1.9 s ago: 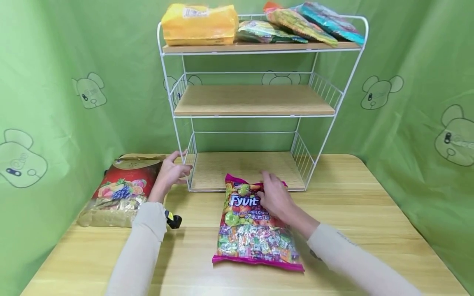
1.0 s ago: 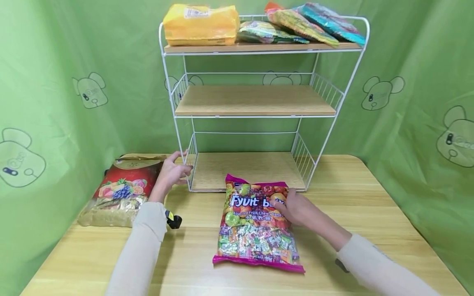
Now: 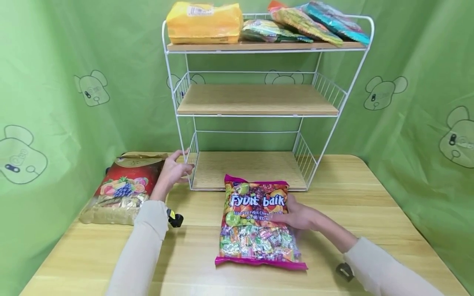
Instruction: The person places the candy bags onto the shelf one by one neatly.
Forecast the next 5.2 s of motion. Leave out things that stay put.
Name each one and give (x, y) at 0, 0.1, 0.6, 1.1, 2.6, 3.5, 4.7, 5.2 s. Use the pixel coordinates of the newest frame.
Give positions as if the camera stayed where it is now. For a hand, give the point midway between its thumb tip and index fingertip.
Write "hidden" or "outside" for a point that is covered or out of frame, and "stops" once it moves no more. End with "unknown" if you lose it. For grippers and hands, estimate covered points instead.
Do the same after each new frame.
pink-edged Fruit baik candy bag: (258, 223) (259, 222) (259, 222) (260, 223) (259, 216) (264, 196) (269, 142) (275, 107)
right hand: (289, 203) (288, 203) (288, 199) (279, 207) (290, 195) (291, 168) (298, 110) (314, 76)

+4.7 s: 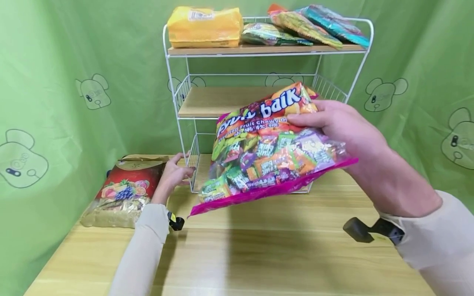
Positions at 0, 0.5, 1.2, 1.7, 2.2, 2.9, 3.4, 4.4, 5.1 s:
pink-edged Fruit baik candy bag: (270, 145) (276, 110) (279, 96) (270, 96) (265, 99) (264, 100) (262, 100) (242, 98) (222, 95)
right hand: (298, 113) (314, 79) (320, 83) (299, 87) (298, 91) (311, 75) (273, 116) (252, 111) (231, 107)

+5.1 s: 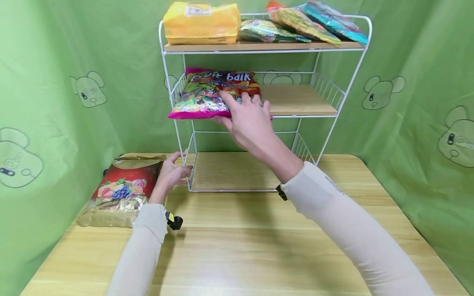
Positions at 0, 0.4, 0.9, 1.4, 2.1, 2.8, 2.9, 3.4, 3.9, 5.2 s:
right hand: (228, 105) (227, 102) (228, 104) (248, 87) (296, 100) (337, 123) (338, 127) (327, 140) (320, 149) (320, 149)

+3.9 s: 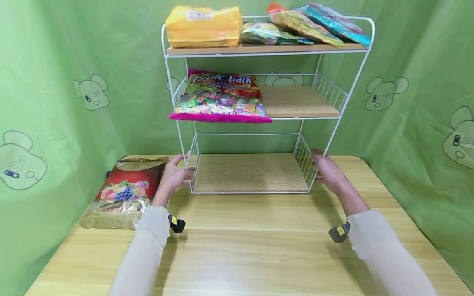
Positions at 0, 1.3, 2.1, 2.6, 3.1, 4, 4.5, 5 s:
left hand: (204, 164) (203, 164) (203, 164) (204, 165) (204, 164) (163, 168) (152, 174) (153, 177)

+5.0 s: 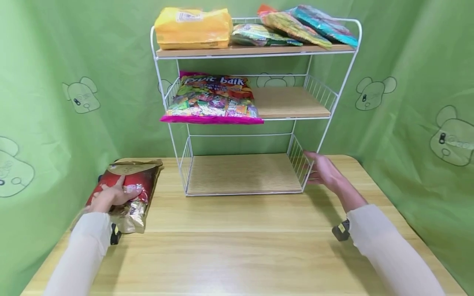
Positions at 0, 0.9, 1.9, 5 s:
red and gold candy bag: (123, 196) (142, 191) (149, 191) hidden
left hand: (145, 180) (165, 178) (174, 176) unknown

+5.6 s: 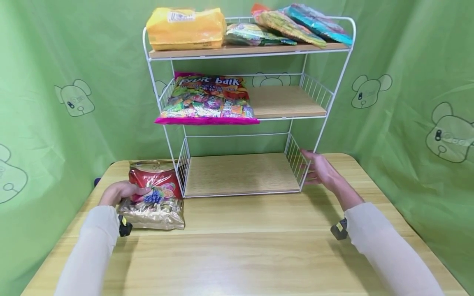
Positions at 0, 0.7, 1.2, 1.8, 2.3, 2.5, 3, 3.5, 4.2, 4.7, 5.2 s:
red and gold candy bag: (154, 194) (153, 196) (152, 194) (142, 195) (136, 196) (133, 199) (126, 202) (136, 207) (144, 211) stops
left hand: (159, 193) (159, 194) (156, 189) (149, 184) (148, 180) (147, 181) (139, 186) (148, 191) (157, 196) stops

